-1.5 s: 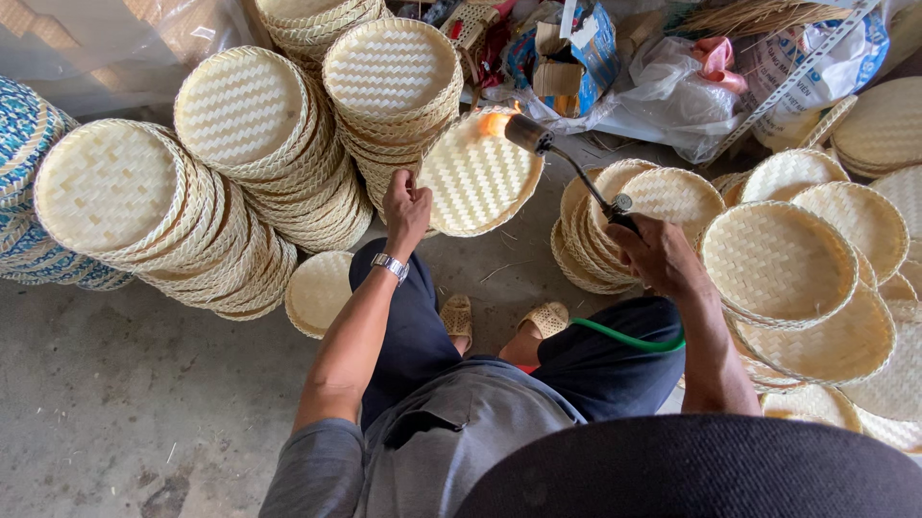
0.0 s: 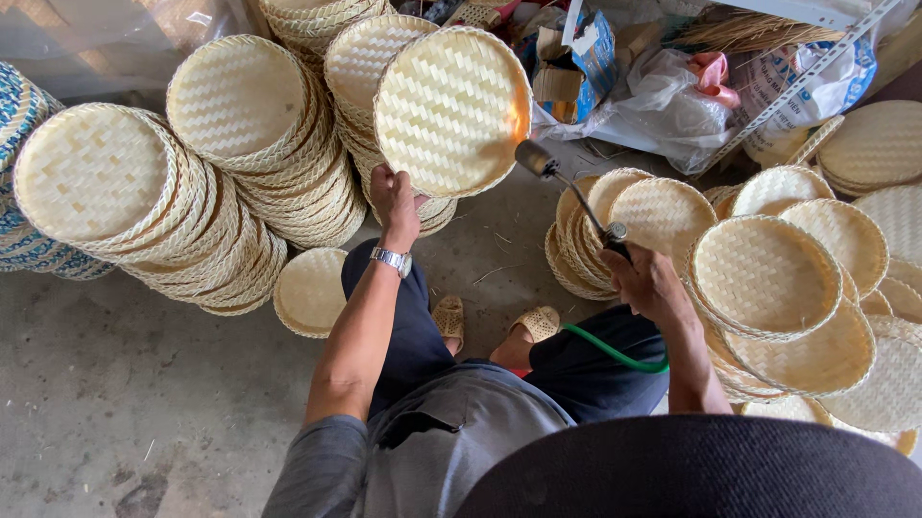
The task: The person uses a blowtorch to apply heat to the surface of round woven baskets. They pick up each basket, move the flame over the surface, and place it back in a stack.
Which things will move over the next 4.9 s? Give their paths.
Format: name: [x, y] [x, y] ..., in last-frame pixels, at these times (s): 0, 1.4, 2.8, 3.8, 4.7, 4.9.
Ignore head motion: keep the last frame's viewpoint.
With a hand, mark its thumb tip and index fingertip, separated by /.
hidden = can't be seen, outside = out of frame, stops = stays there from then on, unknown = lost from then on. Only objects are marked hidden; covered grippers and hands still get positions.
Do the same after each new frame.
gas blowtorch with green hose: [579, 197] [579, 134] [616, 200] [618, 203] [623, 205] [599, 223]
round woven bamboo basket: [452, 112] [469, 122] [523, 149] [507, 144] [464, 111] [467, 110]
left hand: [405, 174]/[401, 170] [427, 188]/[421, 186] [494, 138]/[489, 136] [471, 142]/[472, 124] [373, 138]/[380, 130] [384, 142]/[391, 131]
right hand: [606, 248]/[613, 269] [600, 199]/[603, 220] [629, 267]/[627, 294] [659, 268]/[660, 285] [659, 277]/[663, 307] [641, 281]/[647, 308]

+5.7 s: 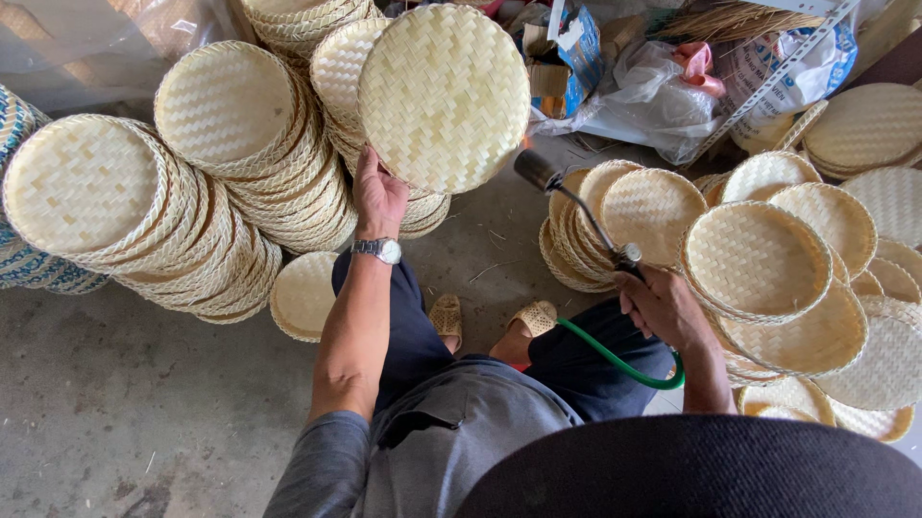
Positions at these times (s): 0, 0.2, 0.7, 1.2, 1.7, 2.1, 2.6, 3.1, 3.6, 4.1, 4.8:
gas blowtorch with green hose: [586, 211] [578, 222] [565, 185] [557, 215] [587, 198] [570, 149] [599, 187] [595, 153] [636, 186] [629, 197] [621, 211]
round woven bamboo basket: [444, 98] [447, 101] [483, 140] [463, 118] [463, 124] [476, 143] [474, 135] [401, 139] [288, 304] [293, 291] [303, 287]
left hand: [368, 148]/[374, 134] [369, 146]/[375, 133] [417, 167]/[421, 152] [425, 151]/[430, 132] [406, 146]/[410, 129] [438, 153]/[443, 140] [430, 146]/[433, 132] [357, 173]/[356, 157] [320, 327]/[323, 322] [332, 326]/[335, 319] [353, 334]/[321, 317]
right hand: [621, 274]/[626, 303] [611, 278]/[617, 306] [603, 245]/[613, 269] [599, 266]/[613, 289] [621, 246]/[627, 269] [616, 211]/[626, 236] [628, 228]/[643, 257] [629, 221]/[630, 241] [642, 228]/[637, 232] [660, 239]/[656, 239] [609, 225]/[608, 227]

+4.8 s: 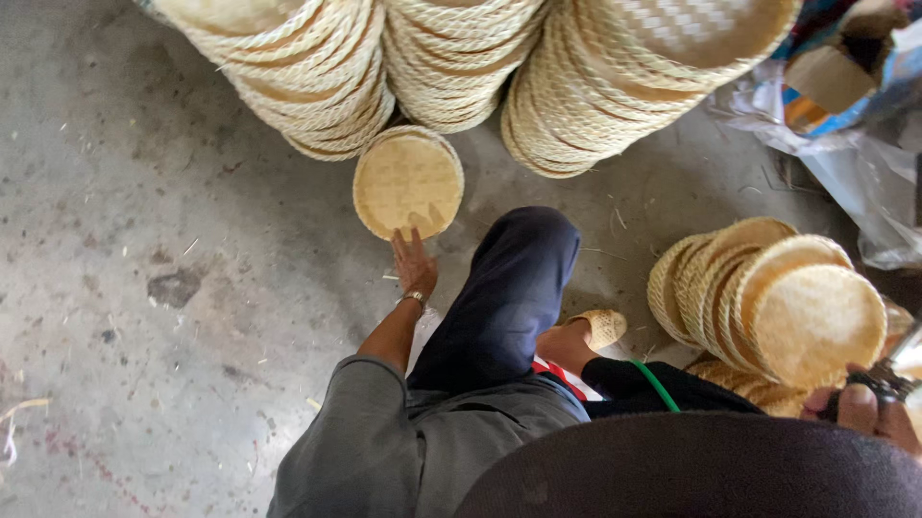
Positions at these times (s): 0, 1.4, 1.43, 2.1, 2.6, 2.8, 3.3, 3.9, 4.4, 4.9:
gas blowtorch with green hose: [882, 377] outside outside outside outside outside outside outside outside [831, 316]
round woven bamboo basket: outside outside outside outside outside outside outside outside outside [909, 60]
left hand: [434, 259]/[412, 226] [415, 217]/[392, 233] [416, 214]/[393, 227] [752, 331]/[762, 315] [843, 404]/[823, 369] [846, 394]/[832, 363] [838, 387]/[842, 359] [834, 332]/[837, 315] [764, 152]/[772, 128] [695, 100]/[707, 70]
right hand: [850, 383]/[839, 376] [873, 443]/[863, 425] [879, 444]/[867, 425] outside/[897, 476] [912, 506]/[869, 501] outside/[893, 502] outside/[901, 493] outside/[896, 488] outside/[888, 467] [801, 404]/[792, 408]

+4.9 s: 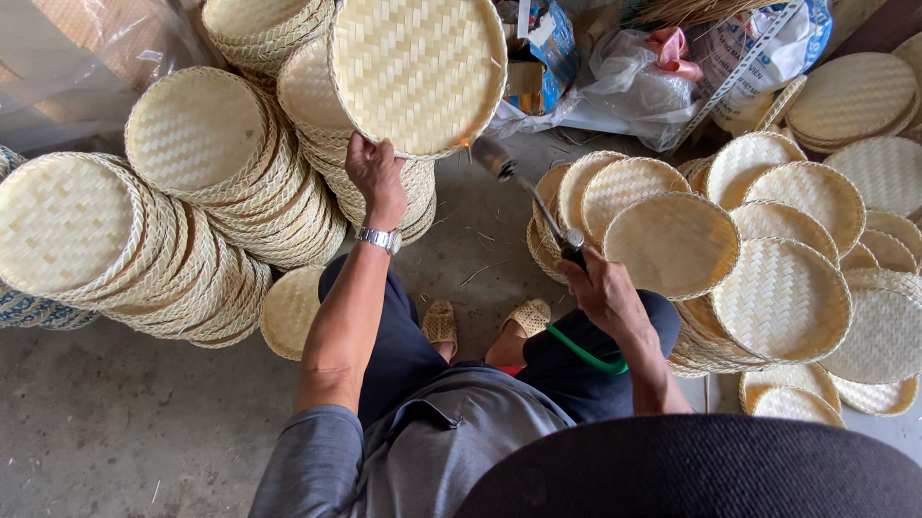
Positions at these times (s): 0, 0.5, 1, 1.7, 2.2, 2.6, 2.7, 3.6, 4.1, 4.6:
gas blowtorch with green hose: [540, 201] [565, 172] [578, 151] [593, 149] [590, 172] [590, 171] [587, 160] [537, 176] [546, 176] [547, 184]
round woven bamboo basket: [418, 69] [417, 73] [430, 78] [450, 121] [452, 138] [452, 148] [453, 151] [471, 183] [475, 190] [467, 192]
left hand: [388, 140]/[380, 122] [380, 148]/[377, 131] [379, 149]/[377, 126] [385, 158]/[386, 136] [386, 165]/[388, 151] [388, 167]/[388, 146] [386, 169]/[389, 153] [416, 192]/[415, 185] [425, 199]/[426, 182] [420, 206]/[418, 190]
right hand: [568, 262]/[576, 270] [583, 231]/[592, 240] [600, 213]/[607, 227] [617, 204]/[625, 230] [618, 218]/[625, 248] [618, 220]/[625, 248] [620, 219]/[624, 245] [577, 230]/[583, 251] [564, 236]/[571, 256] [566, 243]/[574, 259]

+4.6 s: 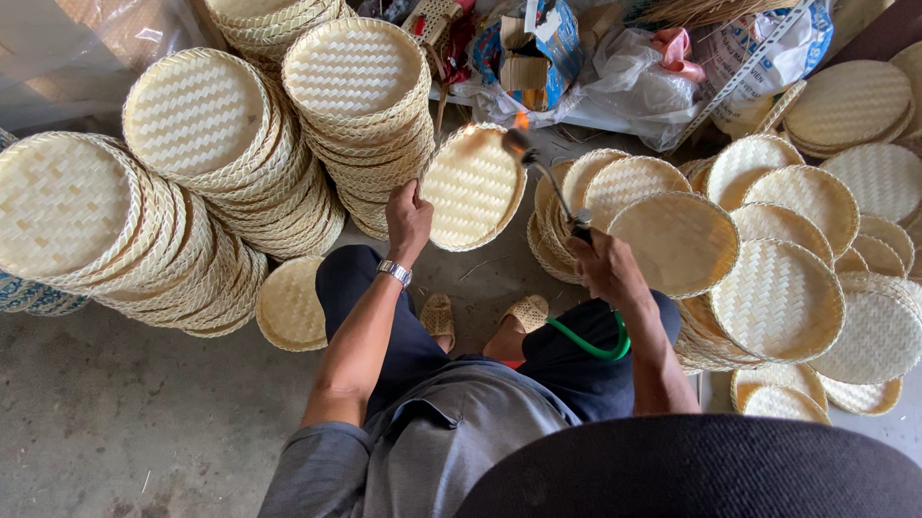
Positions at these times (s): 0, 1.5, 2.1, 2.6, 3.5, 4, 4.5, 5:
gas blowtorch with green hose: [552, 181] [608, 139] [574, 187] [542, 222] [558, 181] [564, 176] [574, 174] [578, 174]
round woven bamboo basket: [471, 187] [523, 238] [450, 123] [430, 101] [423, 109] [432, 123] [440, 141] [443, 160]
left hand: [421, 200]/[420, 185] [465, 205]/[458, 194] [417, 180]/[408, 179] [407, 174]/[395, 170] [389, 179]/[380, 171] [390, 182]/[384, 177] [388, 188]/[383, 188] [386, 190]/[381, 190]
right hand: [569, 241]/[575, 257] [594, 229]/[603, 221] [598, 249]/[601, 268] [574, 270]/[583, 286] [584, 239]/[591, 254] [590, 231]/[596, 240] [600, 231]/[602, 244] [607, 226]/[615, 255]

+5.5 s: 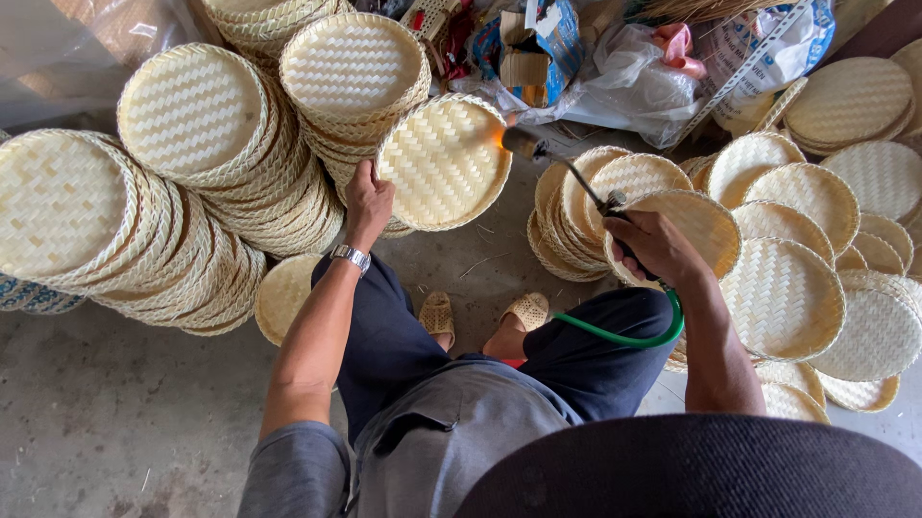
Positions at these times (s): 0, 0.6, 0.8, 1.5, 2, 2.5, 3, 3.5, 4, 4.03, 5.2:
gas blowtorch with green hose: [575, 171] [560, 166] [552, 169] [586, 183] [600, 212] [552, 209] [583, 204] [536, 204] [530, 218] [535, 218] [588, 199]
round woven bamboo basket: [444, 161] [457, 172] [470, 178] [486, 211] [480, 192] [471, 193] [460, 182] [477, 167] [465, 115] [462, 114] [422, 109]
left hand: [383, 182]/[380, 179] [400, 185]/[400, 182] [413, 188]/[407, 169] [457, 229]/[465, 193] [474, 201]/[461, 197] [441, 176]/[442, 184] [407, 169]/[411, 176] [423, 172]/[431, 176] [411, 153]/[416, 142] [408, 152]/[413, 140] [336, 143]/[343, 132]
right hand: [609, 219]/[615, 247] [592, 217]/[601, 245] [586, 219]/[593, 244] [605, 238]/[606, 263] [615, 266]/[617, 291] [589, 262]/[595, 288] [604, 255]/[606, 286] [579, 255]/[584, 281] [579, 270]/[587, 295] [582, 271]/[589, 296] [624, 258]/[625, 287]

